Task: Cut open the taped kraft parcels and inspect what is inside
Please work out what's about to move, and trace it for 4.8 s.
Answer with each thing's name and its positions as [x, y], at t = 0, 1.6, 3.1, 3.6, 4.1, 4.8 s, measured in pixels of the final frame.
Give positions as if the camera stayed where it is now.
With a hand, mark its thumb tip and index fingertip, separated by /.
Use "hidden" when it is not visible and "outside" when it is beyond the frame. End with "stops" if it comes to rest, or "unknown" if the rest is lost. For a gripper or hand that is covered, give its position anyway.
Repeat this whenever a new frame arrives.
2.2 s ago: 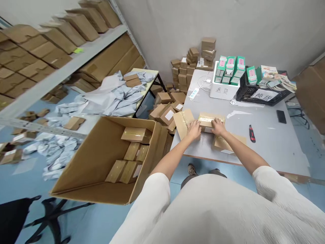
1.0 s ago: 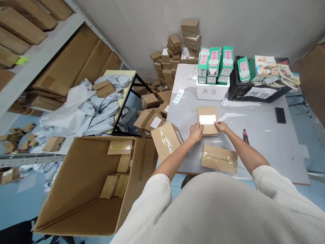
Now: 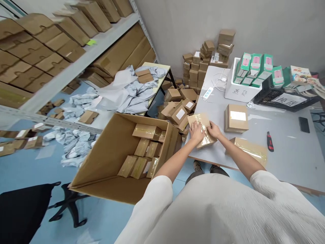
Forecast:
small kraft parcel with white label: [237, 118] [237, 118] [224, 114] stops
wide kraft parcel with white label: [202, 130] [204, 122] [204, 109] stops
long taped kraft parcel: [248, 151] [248, 151] [248, 151] [247, 151] [255, 148] [262, 136]
left hand: [204, 130]/[201, 122] [197, 123]/[196, 116] [209, 125]/[211, 116] [232, 140]/[234, 133] [239, 138]/[238, 132] [243, 135]/[242, 127]

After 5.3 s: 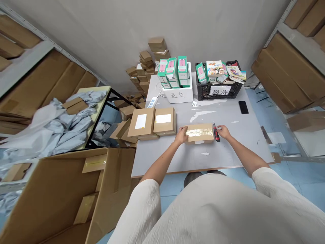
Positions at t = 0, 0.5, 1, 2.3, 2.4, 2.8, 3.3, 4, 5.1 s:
long taped kraft parcel: [200, 134] [200, 132] [199, 132] [189, 137] [189, 137] [189, 137] [189, 137] [194, 136] [199, 134]
red and black utility knife: [216, 134] [216, 132] [223, 132] [195, 132] [195, 132] [194, 132] [195, 132] [206, 131] [220, 129]
left hand: [187, 136]/[187, 127] [187, 138]/[186, 128] [188, 137]/[186, 127] [192, 137]/[190, 128] [192, 137]/[190, 128] [192, 137]/[190, 128] [191, 137]/[190, 128] [189, 138]/[189, 129] [195, 140]/[197, 131]
right hand: [217, 130]/[217, 128] [214, 136]/[218, 135] [222, 135]/[223, 134] [198, 132]/[198, 132] [198, 132]/[198, 132] [198, 132]/[198, 133] [198, 132]/[200, 133] [208, 131]/[208, 132] [222, 129]/[222, 130]

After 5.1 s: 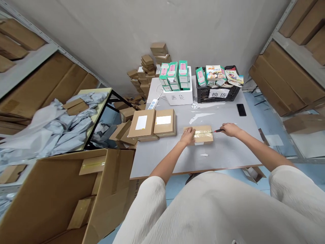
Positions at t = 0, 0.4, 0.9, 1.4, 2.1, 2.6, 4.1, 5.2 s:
left hand: [194, 142]/[196, 132] [204, 143]/[206, 135] [203, 143]/[205, 135] [203, 144]/[205, 134] [203, 143]/[205, 134] [203, 134]/[205, 129] stops
right hand: [221, 131]/[221, 132] [226, 131]/[224, 131] [221, 133]/[220, 133] [219, 132]/[216, 132] [220, 138]/[220, 138] [221, 132]/[220, 133] [221, 135]/[217, 131] [221, 130]/[218, 126]

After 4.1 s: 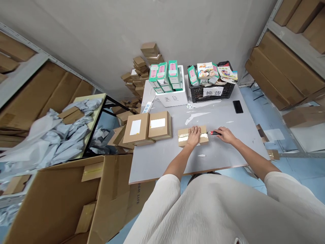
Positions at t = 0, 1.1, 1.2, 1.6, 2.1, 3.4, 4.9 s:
red and black utility knife: [215, 133] [215, 126] [212, 125] [198, 127] [205, 132] [208, 126] [212, 127]
left hand: [198, 135]/[200, 128] [200, 135]/[200, 128] [200, 135]/[199, 129] [194, 144]/[193, 137] [190, 134]/[193, 133] [194, 140]/[199, 127] [200, 140]/[202, 132]
right hand: [217, 135]/[214, 131] [217, 129]/[214, 125] [214, 129]/[212, 124] [200, 130]/[198, 128] [205, 135]/[205, 134] [207, 129]/[209, 128] [213, 130]/[213, 130]

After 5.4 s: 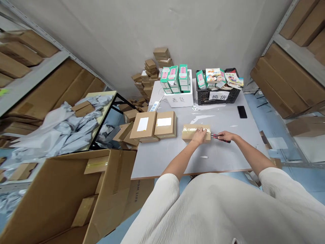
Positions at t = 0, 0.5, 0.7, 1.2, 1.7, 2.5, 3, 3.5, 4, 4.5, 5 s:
red and black utility knife: [218, 137] [218, 132] [218, 134] [217, 134] [217, 133] [226, 129] [225, 128] [228, 129] [218, 136] stops
left hand: [203, 140]/[206, 132] [203, 132]/[205, 127] [202, 132]/[206, 128] [204, 133]/[207, 125] [204, 133]/[206, 125] [204, 132]/[205, 126] [203, 134]/[203, 128] [203, 135]/[203, 127] [188, 137]/[188, 130] [189, 138]/[188, 129] [189, 138]/[186, 127]
right hand: [216, 138]/[219, 139] [219, 132]/[218, 135] [219, 137]/[216, 134] [218, 137]/[215, 134] [218, 138]/[216, 133] [227, 134]/[226, 131] [224, 134]/[227, 134] [225, 134]/[226, 133] [208, 133]/[206, 127] [209, 131]/[206, 130] [210, 127]/[207, 124]

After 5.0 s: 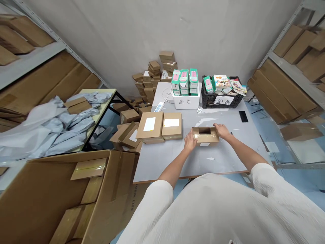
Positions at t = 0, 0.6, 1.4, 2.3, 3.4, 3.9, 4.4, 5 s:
left hand: [196, 139]/[193, 129] [195, 141]/[195, 136] [197, 145]/[196, 144] [195, 146]/[191, 135] [197, 147]/[197, 128] [200, 148]/[196, 128] [200, 148]/[195, 128] [199, 145]/[195, 125]
right hand: [216, 128]/[213, 126] [215, 125]/[212, 125] [213, 130]/[213, 129] [210, 135]/[213, 126] [224, 135]/[221, 126] [203, 141]/[201, 139] [204, 143]/[200, 138] [208, 132]/[207, 130]

